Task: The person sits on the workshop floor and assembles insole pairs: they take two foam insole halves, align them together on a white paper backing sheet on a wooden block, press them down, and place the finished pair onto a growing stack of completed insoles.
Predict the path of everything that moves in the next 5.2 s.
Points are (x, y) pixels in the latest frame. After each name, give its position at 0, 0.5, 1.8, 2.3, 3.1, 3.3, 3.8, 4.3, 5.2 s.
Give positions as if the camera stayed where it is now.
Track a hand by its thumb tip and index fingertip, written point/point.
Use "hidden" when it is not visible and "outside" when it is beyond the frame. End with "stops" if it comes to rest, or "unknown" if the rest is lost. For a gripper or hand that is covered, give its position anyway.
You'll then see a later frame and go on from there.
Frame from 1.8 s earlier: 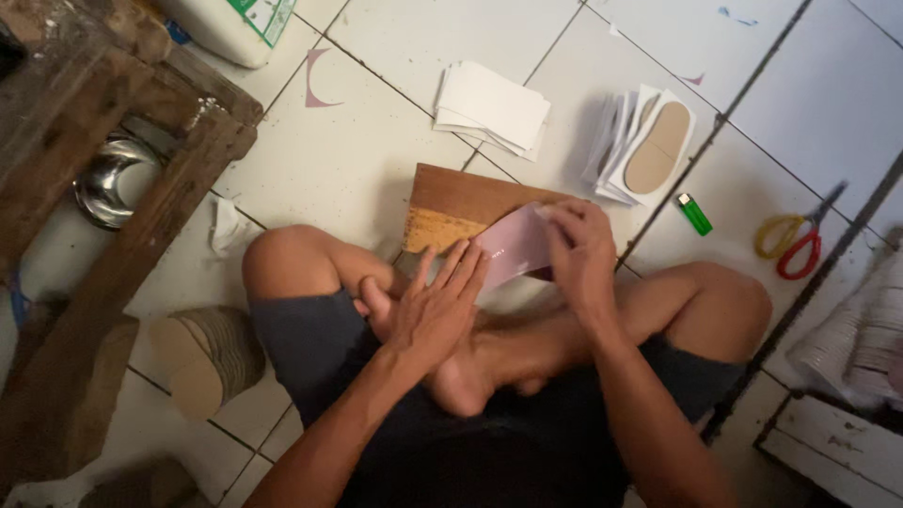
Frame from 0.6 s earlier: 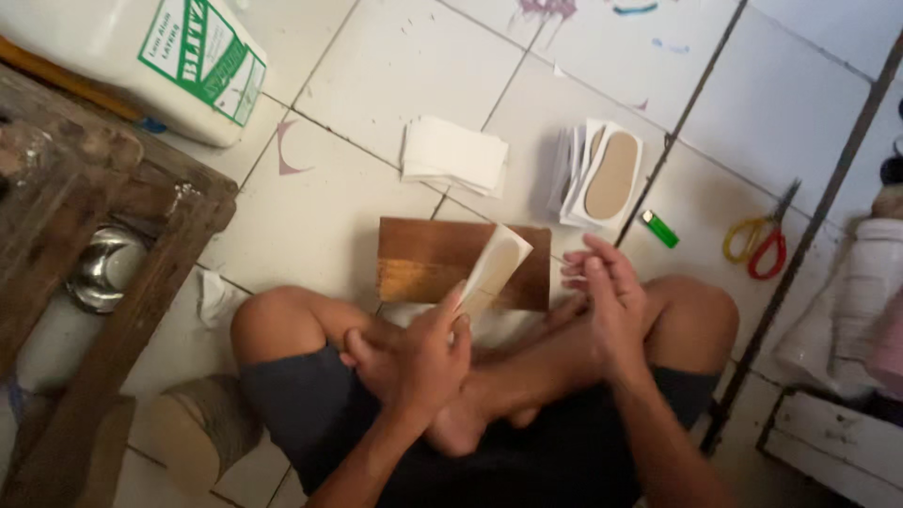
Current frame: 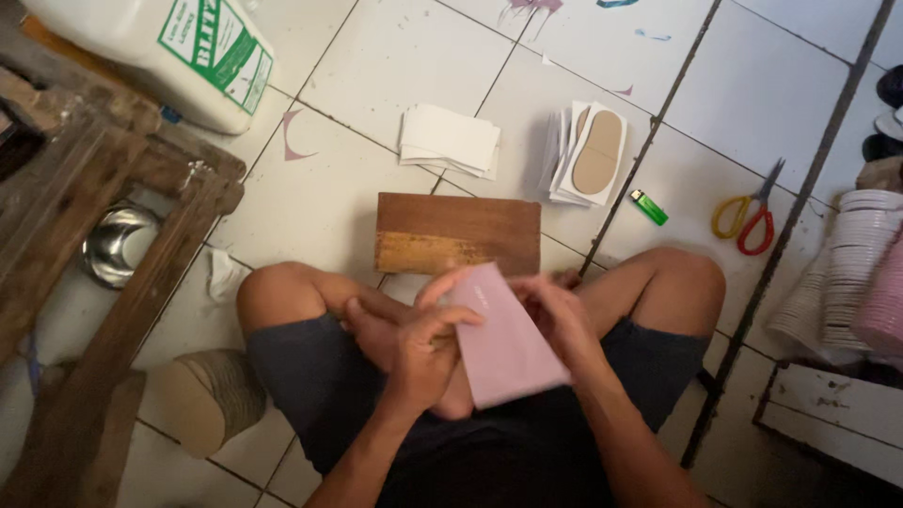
pink-and-white sheet with tan insole attached: (502, 336) (496, 337) (485, 302) (481, 304) (642, 134) (595, 152) stops
pink-and-white backing sheet: (450, 137) (450, 137) (450, 137) (450, 137) (450, 137) (450, 137) (450, 137) (439, 135) (455, 253)
tan foam insole: (183, 408) (183, 408) (183, 408) (183, 408) (183, 408) (183, 408) (183, 408) (189, 391) (377, 346)
left hand: (462, 330)/(474, 316) (456, 316)/(463, 315) (447, 325)/(438, 294) (452, 304)/(451, 286) (470, 317)/(469, 293) (451, 316)/(450, 294) (260, 330)/(257, 312) (189, 377)/(142, 379) (379, 298)/(385, 273)
right hand: (532, 290)/(517, 293) (520, 302)/(514, 309) (508, 316)/(500, 315) (531, 321)/(517, 318) (646, 171)/(642, 167) (604, 177)/(639, 152) (462, 166)/(472, 135) (445, 164)/(455, 148) (504, 250)/(495, 244)

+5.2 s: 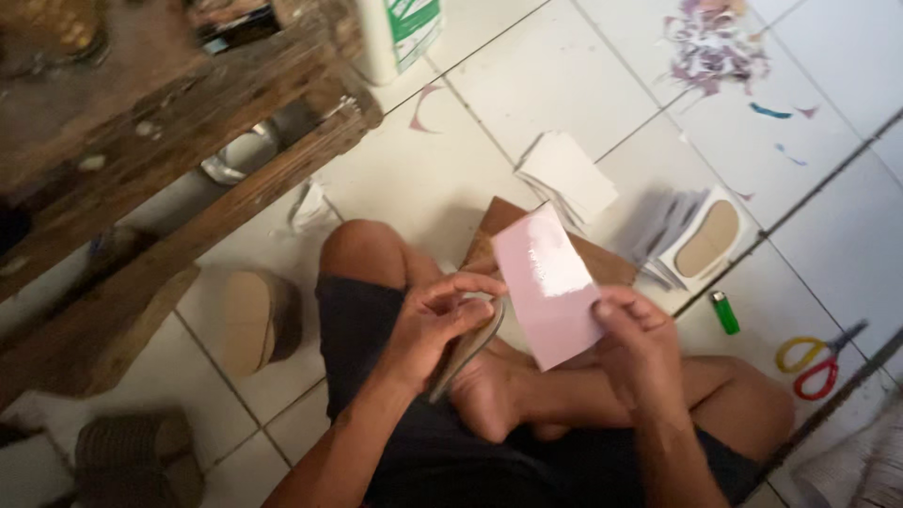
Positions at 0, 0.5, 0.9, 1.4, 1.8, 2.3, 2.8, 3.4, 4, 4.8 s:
pink-and-white backing sheet: (549, 286) (541, 282) (558, 285) (547, 293) (542, 294) (545, 287) (534, 296) (548, 381) (538, 342) (572, 290)
tan foam insole: (467, 350) (457, 312) (530, 307) (548, 293) (543, 294) (545, 286) (534, 292) hidden hidden hidden
left hand: (486, 305)/(498, 282) (458, 276)/(461, 252) (499, 275)/(494, 267) (509, 284)/(499, 294) (506, 287)/(496, 295) (513, 281)/(488, 294) (519, 336)/(513, 334) (515, 335)/(521, 336) (512, 292)/(514, 291) (485, 328)/(520, 304)
right hand: (606, 306)/(597, 296) (566, 315)/(563, 291) (574, 321)/(566, 309) (592, 307)/(601, 296) (588, 311)/(595, 302) (574, 309)/(616, 277) (552, 336)/(558, 309) (579, 351)/(573, 354) (562, 348)/(562, 337) (501, 292)/(517, 238)

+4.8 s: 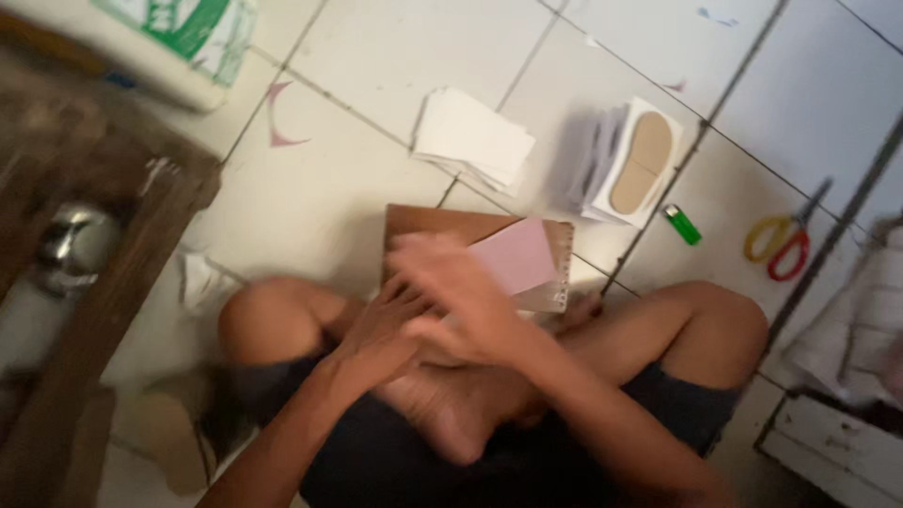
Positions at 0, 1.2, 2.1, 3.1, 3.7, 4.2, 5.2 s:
pink-and-white backing sheet: (505, 261) (475, 301) (503, 324) (644, 156) stops
tan foam insole: hidden (479, 302) (501, 326) (645, 157) stops
pink-and-white backing sheet: (476, 137) (476, 137) (476, 137) (476, 137) (476, 137) (457, 111) (481, 250)
tan foam insole: (172, 439) (172, 439) (172, 439) (172, 439) (160, 428) (152, 420) (463, 296)
left hand: (428, 332)/(455, 296) (446, 302)/(441, 275) (493, 354)/(496, 328) (455, 327)/(459, 303) (201, 377)/(194, 354) (171, 404)/(117, 399) (420, 280)/(415, 270)
right hand: (416, 312)/(412, 247) (520, 321)/(513, 296) (534, 354)/(529, 339) (640, 187)/(688, 154) (458, 153)/(462, 109) (456, 102)/(461, 96) (506, 304)/(499, 283)

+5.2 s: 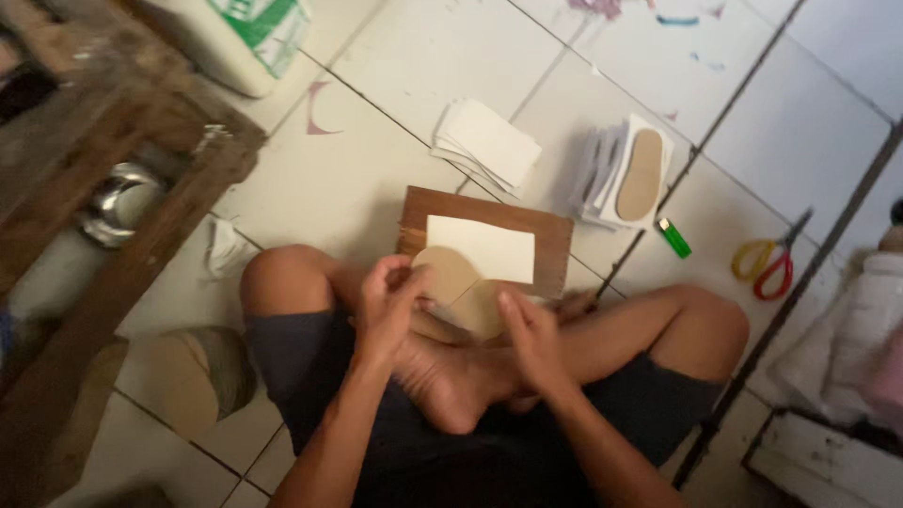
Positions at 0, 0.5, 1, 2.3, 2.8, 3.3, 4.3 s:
pink-and-white backing sheet: (483, 248) (479, 257) (479, 257) (504, 324) (505, 354) (503, 357) (492, 253)
tan foam insole: (463, 289) (481, 257) (481, 256) hidden hidden hidden hidden
left hand: (424, 269)/(420, 262) (436, 265)/(431, 274) (438, 264)/(434, 273) (477, 301)/(483, 293) (473, 316)/(478, 309) (495, 354)/(484, 290) (462, 317)/(465, 265)
right hand: (502, 301)/(497, 282) (519, 286)/(532, 257) (519, 284)/(530, 255) (534, 301)/(529, 298) (535, 318)/(529, 324) (525, 325)/(521, 326) (533, 244)/(534, 235)

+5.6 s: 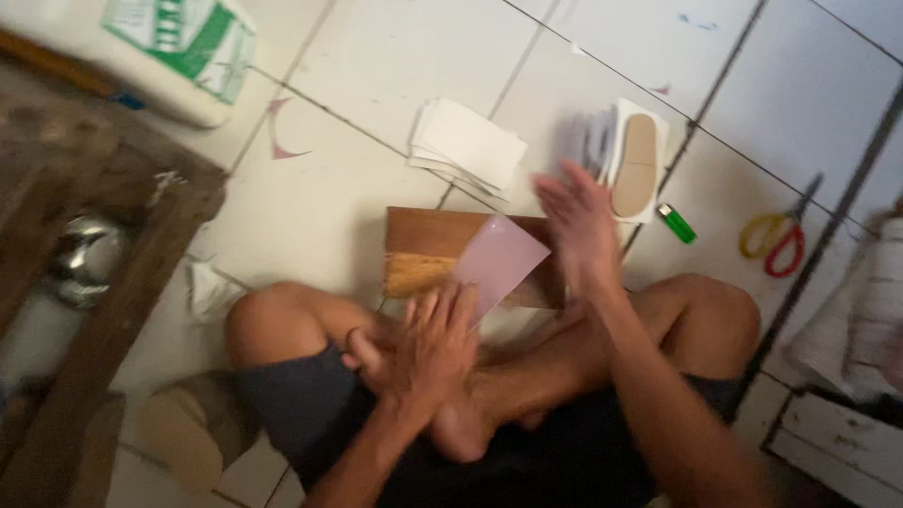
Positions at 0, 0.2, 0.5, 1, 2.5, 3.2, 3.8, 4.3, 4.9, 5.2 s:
pink-and-white backing sheet: (494, 265) (493, 307) (503, 329) (506, 376) (517, 349) (766, 219) (630, 164) stops
tan foam insole: hidden (492, 308) (502, 331) hidden (517, 349) (760, 219) (630, 166) stops
pink-and-white backing sheet: (470, 144) (470, 144) (470, 144) (470, 144) (470, 144) (470, 144) (470, 144) (470, 144) (458, 136) (485, 122)
tan foam insole: (179, 440) (179, 440) (179, 440) (179, 440) (179, 440) (179, 440) (179, 440) (179, 440) (157, 424) (106, 457)
left hand: (467, 325)/(465, 286) (480, 347)/(474, 315) (491, 369)/(491, 349) (465, 354)/(467, 338) (482, 384)/(485, 353) (481, 366)/(481, 345) (455, 353)/(461, 336) (146, 437)/(146, 419) (185, 395)/(131, 395) (157, 412)/(94, 415)
right hand: (600, 189)/(562, 169) (560, 279)/(549, 265) (541, 321)/(539, 317) (527, 335)/(522, 339) (540, 354)/(527, 349) (735, 252)/(739, 241) (636, 183)/(672, 157) (482, 170)/(494, 143) (467, 162)/(474, 153) (506, 135)/(505, 133)

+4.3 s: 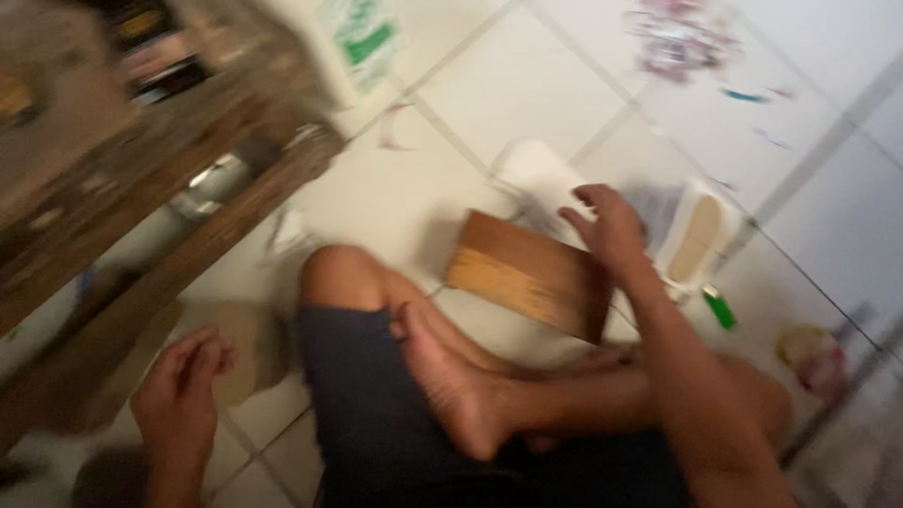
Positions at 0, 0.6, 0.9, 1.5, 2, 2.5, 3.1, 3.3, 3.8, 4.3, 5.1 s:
pink-and-white backing sheet: (543, 183) (546, 178) (578, 169) (528, 308) (537, 289) (538, 288) (529, 288) (539, 291) (538, 293) (536, 295) (529, 373)
tan foam insole: (240, 353) (213, 341) (172, 349) (459, 357) (473, 324) (474, 357) (469, 367) (470, 326) (538, 291) (538, 292) hidden
left hand: (211, 345)/(214, 332) (246, 326)/(202, 311) (225, 328)/(177, 313) (463, 318)/(474, 287) (462, 292)/(460, 272) (493, 330)/(491, 292) (488, 331)/(488, 293) (479, 295)/(478, 282) (497, 290)/(491, 300) (496, 294)/(484, 307) (495, 338)/(500, 333)
right hand: (560, 211)/(577, 191) (546, 202)/(554, 197) (593, 185)/(592, 184) (562, 325)/(562, 309) (532, 333)/(525, 320) (521, 296)/(521, 289) (530, 306)/(543, 299) (517, 411)/(506, 369) (582, 311)/(592, 297) (571, 314)/(586, 300) (553, 371)/(543, 363)

